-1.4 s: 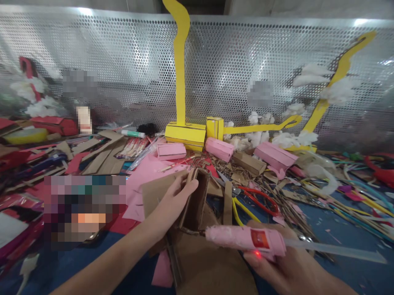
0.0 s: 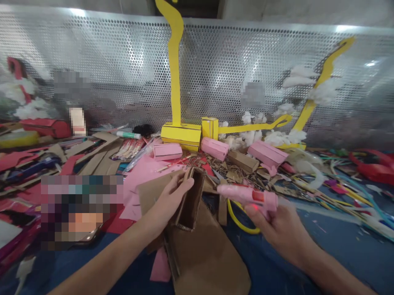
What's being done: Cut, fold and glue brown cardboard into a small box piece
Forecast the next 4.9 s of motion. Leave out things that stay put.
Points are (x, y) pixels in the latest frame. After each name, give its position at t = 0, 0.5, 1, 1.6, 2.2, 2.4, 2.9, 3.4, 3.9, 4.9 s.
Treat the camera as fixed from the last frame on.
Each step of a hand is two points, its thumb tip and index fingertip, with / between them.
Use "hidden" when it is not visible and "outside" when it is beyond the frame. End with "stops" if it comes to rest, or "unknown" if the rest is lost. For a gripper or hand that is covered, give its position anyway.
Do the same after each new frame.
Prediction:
pink hot glue gun: (252, 197) hidden hidden (351, 214) stops
small brown cardboard box: (189, 199) (190, 188) (184, 176) (174, 163) (190, 175) (202, 186) (207, 187) (210, 194) (209, 195) (215, 192)
brown cardboard strip: (223, 206) (223, 206) (223, 206) (221, 192) (279, 187) (276, 177) (271, 182) (238, 192) (226, 193) (223, 197)
left hand: (194, 177)/(192, 173) (189, 173)/(189, 169) (180, 170)/(177, 168) (168, 164)/(165, 158) (181, 171)/(172, 158) (194, 182)/(182, 167) (200, 190)/(192, 173) (205, 201)/(202, 185) (205, 204)/(201, 185) (204, 198)/(200, 188)

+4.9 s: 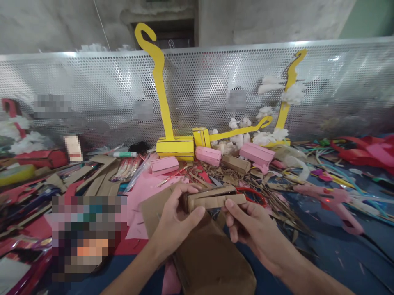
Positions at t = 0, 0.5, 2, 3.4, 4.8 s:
small brown cardboard box: (211, 198) (213, 197) (205, 191) (217, 217) (224, 234)
brown cardboard strip: (218, 202) (216, 201) (209, 197) (223, 223) (233, 245)
left hand: (201, 205)/(197, 196) (198, 205)/(197, 197) (185, 201)/(185, 195) (205, 210)/(209, 198) (216, 237)/(224, 208)
right hand: (226, 200)/(228, 220) (227, 199)/(229, 221) (246, 190)/(249, 200) (234, 196)/(227, 179) (239, 224)/(223, 190)

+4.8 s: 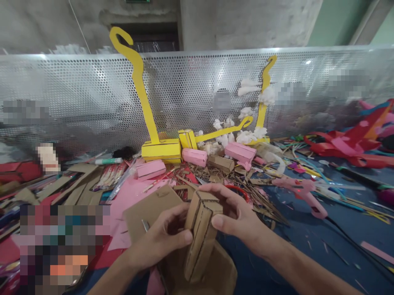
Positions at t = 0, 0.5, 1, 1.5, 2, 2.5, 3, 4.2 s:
small brown cardboard box: (202, 233) (200, 234) (197, 224) (192, 214) (192, 214) (192, 213) (193, 214) (193, 218)
brown cardboard strip: (207, 242) (206, 243) (204, 227) (201, 215) (202, 214) (202, 214) (202, 215) (203, 222)
left hand: (195, 237)/(204, 207) (194, 238)/(204, 207) (190, 218)/(195, 197) (188, 208)/(190, 190) (190, 209)/(188, 189) (189, 209)/(189, 190) (190, 211)/(189, 191) (193, 215)/(193, 194)
right hand: (213, 221)/(202, 190) (213, 222)/(203, 193) (204, 217)/(197, 190) (205, 208)/(210, 201) (203, 209)/(205, 216) (204, 208)/(207, 217) (202, 209)/(209, 219) (203, 209)/(209, 215)

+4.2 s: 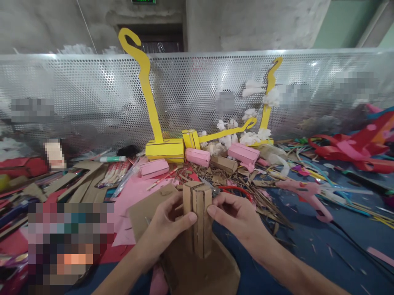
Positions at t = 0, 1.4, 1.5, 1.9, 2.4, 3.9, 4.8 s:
small brown cardboard box: (198, 217) (198, 219) (198, 217) (197, 216) (183, 195) (192, 209) (190, 201)
brown cardboard strip: (207, 221) (208, 228) (208, 227) (207, 225) (186, 187) (197, 199) (198, 198)
left hand: (198, 213)/(197, 193) (197, 218)/(197, 194) (198, 220)/(195, 192) (199, 219)/(194, 190) (176, 189)/(178, 188) (194, 205)/(195, 204) (197, 215)/(186, 185)
right hand: (208, 208)/(213, 215) (208, 214)/(215, 218) (209, 215)/(216, 222) (208, 212)/(216, 222) (205, 210)/(203, 203) (208, 223)/(200, 214) (204, 214)/(208, 215)

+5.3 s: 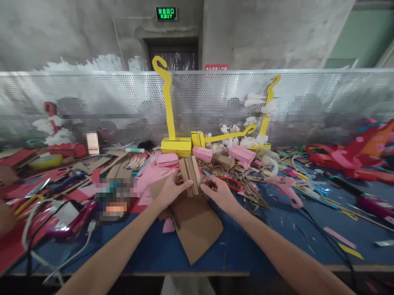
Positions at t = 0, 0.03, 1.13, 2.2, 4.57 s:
small brown cardboard box: (191, 175) (190, 174) (191, 180) (195, 183) (176, 170)
brown cardboard strip: (196, 174) (195, 173) (198, 180) (202, 184) (183, 170)
left hand: (192, 181)/(188, 166) (192, 181)/(188, 166) (193, 186)/(192, 171) (196, 193)/(196, 173) (176, 174)/(172, 167)

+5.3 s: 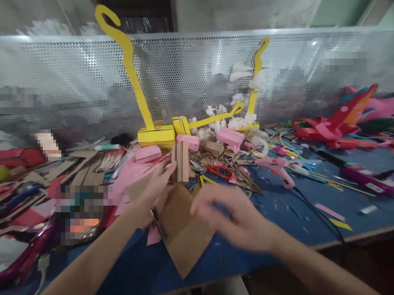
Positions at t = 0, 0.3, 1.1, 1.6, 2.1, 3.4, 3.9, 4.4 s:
small brown cardboard box: (180, 161) (184, 170) (182, 168) (185, 171) (188, 175) (189, 176) (187, 176) (187, 173)
brown cardboard strip: (185, 161) (189, 169) (187, 168) (190, 170) (193, 175) (188, 177) (187, 179) (185, 181)
left hand: (175, 165)/(178, 160) (178, 169)/(179, 163) (178, 168)/(179, 164) (182, 170)/(182, 164) (182, 173)/(183, 167) (182, 173)/(187, 165) (190, 181)/(189, 165) (193, 184)/(183, 163)
right hand: (196, 214)/(188, 219) (198, 163)/(196, 166) (199, 163)/(198, 169) (200, 165)/(202, 173) (200, 166)/(201, 167) (193, 176)/(191, 171) (192, 179)/(189, 171) (196, 176)/(196, 179)

